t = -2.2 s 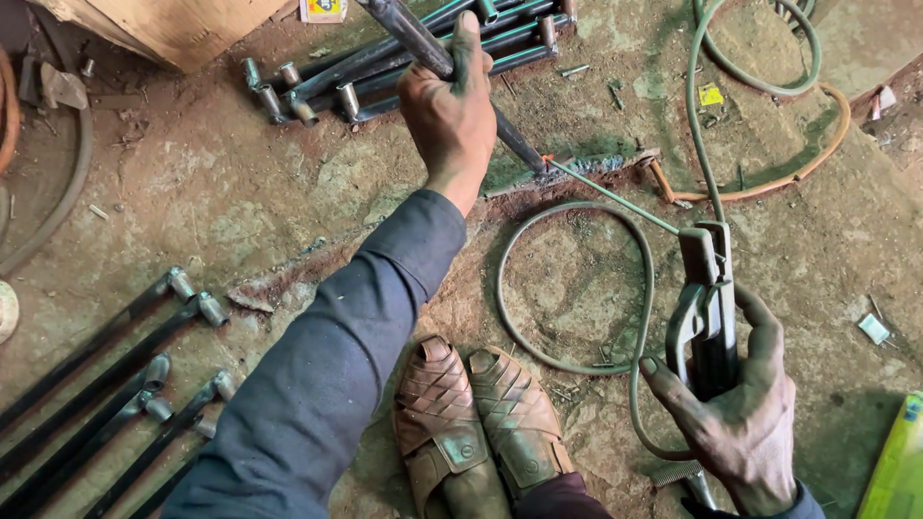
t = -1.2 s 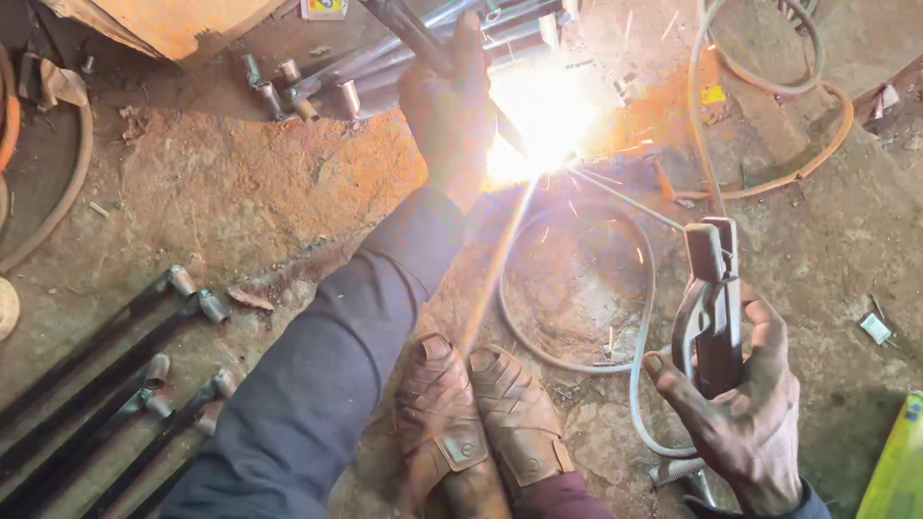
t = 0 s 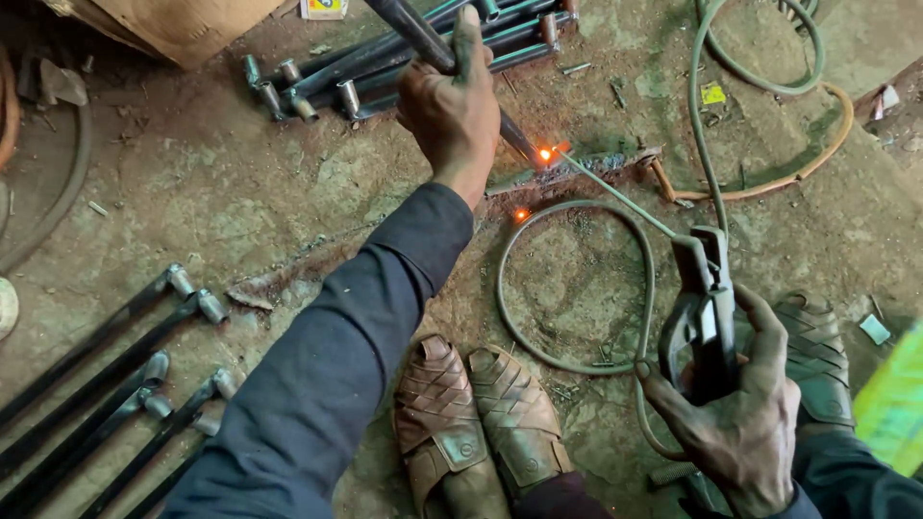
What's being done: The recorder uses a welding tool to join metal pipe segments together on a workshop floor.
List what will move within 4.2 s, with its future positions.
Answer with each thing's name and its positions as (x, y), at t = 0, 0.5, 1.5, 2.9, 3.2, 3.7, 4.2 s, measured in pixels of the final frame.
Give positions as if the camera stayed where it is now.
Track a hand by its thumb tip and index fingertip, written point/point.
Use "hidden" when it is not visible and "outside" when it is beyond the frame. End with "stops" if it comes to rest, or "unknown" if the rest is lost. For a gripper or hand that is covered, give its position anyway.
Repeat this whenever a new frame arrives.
left hand: (470, 20)/(482, 72) (471, 17)/(483, 70) (469, 16)/(480, 60) (456, 5)/(479, 66) (459, 19)/(479, 73) stops
right hand: (647, 370)/(744, 290) (642, 369)/(735, 287) (639, 365)/(725, 291) (647, 355)/(746, 282) (640, 359)/(726, 280) (639, 359)/(722, 283) (644, 355)/(732, 276)

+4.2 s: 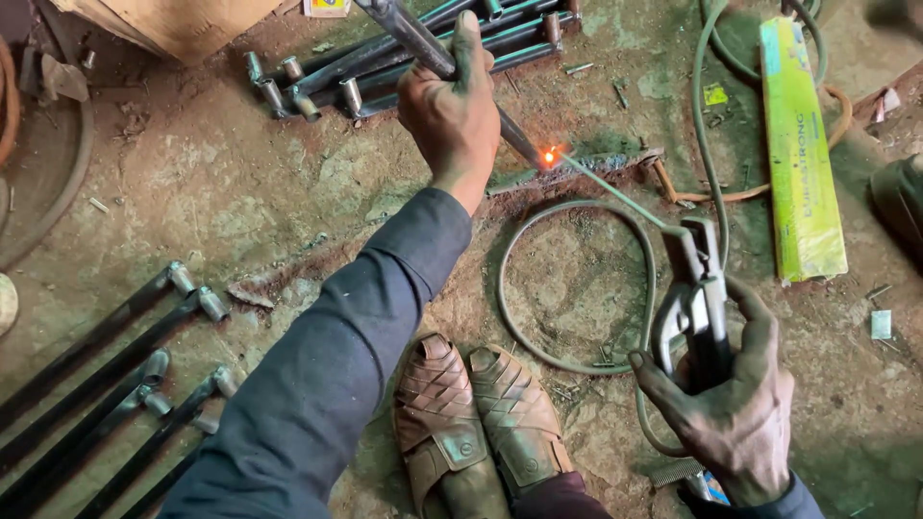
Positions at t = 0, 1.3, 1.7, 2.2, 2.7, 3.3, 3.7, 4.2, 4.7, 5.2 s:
dark metal pipe with end sleeves: (456, 76) (454, 75) (443, 110) (422, 117) stops
welding electrode holder with rod: (697, 308) (741, 312) (752, 312) (709, 330) (685, 329) stops
left hand: (470, 23)/(487, 77) (462, 20)/(479, 76) (439, 54)/(430, 66) (391, 38)/(402, 85) (391, 40)/(401, 87) (395, 44)/(401, 84) (389, 57)/(400, 77) (391, 55)/(402, 89) (395, 56)/(406, 91) (397, 59)/(403, 89)
right hand: (645, 361)/(735, 282) (663, 360)/(773, 294) (674, 360)/(785, 296) (652, 379)/(751, 306) (635, 381)/(722, 302) (630, 380)/(720, 305) (633, 381)/(719, 308) (639, 374)/(727, 301) (636, 380)/(721, 303) (634, 377)/(716, 308)

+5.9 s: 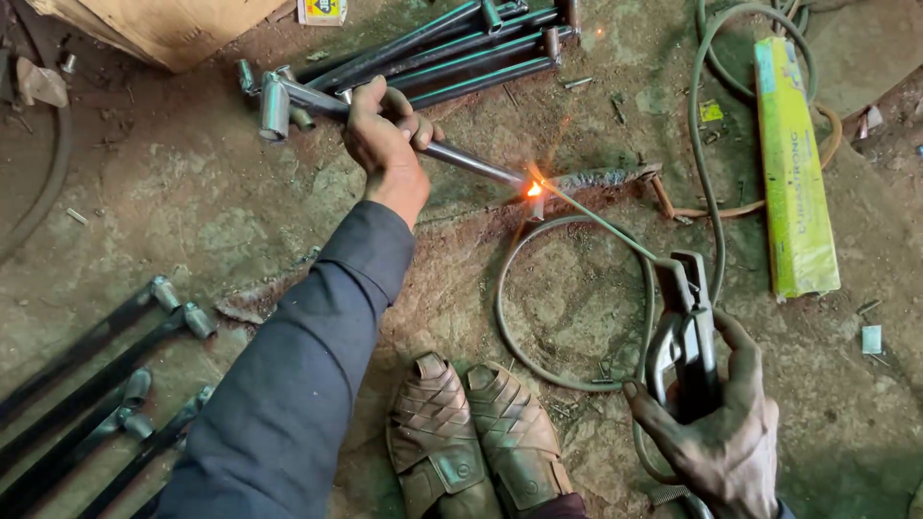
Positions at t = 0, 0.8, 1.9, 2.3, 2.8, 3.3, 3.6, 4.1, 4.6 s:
dark metal pipe with end sleeves: (405, 138) (405, 139) (404, 137) (405, 137) (411, 169) (430, 247) (441, 238) stops
welding electrode holder with rod: (687, 339) (684, 342) (689, 332) (689, 331) (777, 347) (801, 353) (760, 322) stops
left hand: (372, 79)/(395, 110) (375, 80)/(395, 109) (374, 83)/(395, 108) (374, 81)/(393, 107) (364, 126)/(388, 138) (357, 251)/(406, 266) (393, 265)/(426, 283) (476, 325)/(477, 335) (477, 330)/(475, 336)
right hand: (636, 391)/(723, 312) (634, 396)/(720, 320) (632, 380)/(715, 312) (639, 384)/(719, 314) (744, 395)/(741, 334) (706, 380)/(821, 335) (681, 373)/(794, 308) stops

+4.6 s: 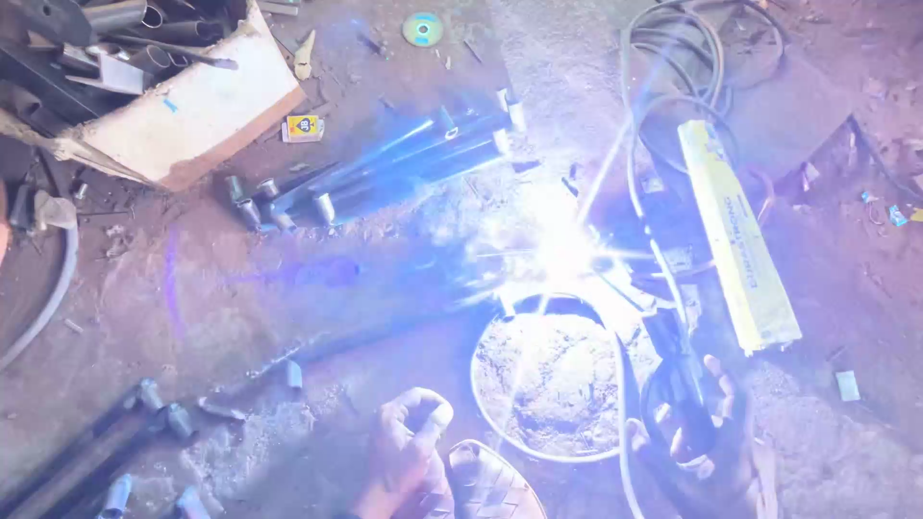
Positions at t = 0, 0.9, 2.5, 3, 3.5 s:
welding electrode holder with rod: (678, 383) (681, 381) outside stops
right hand: (635, 430)/(722, 362) (658, 434)/(731, 366) unknown

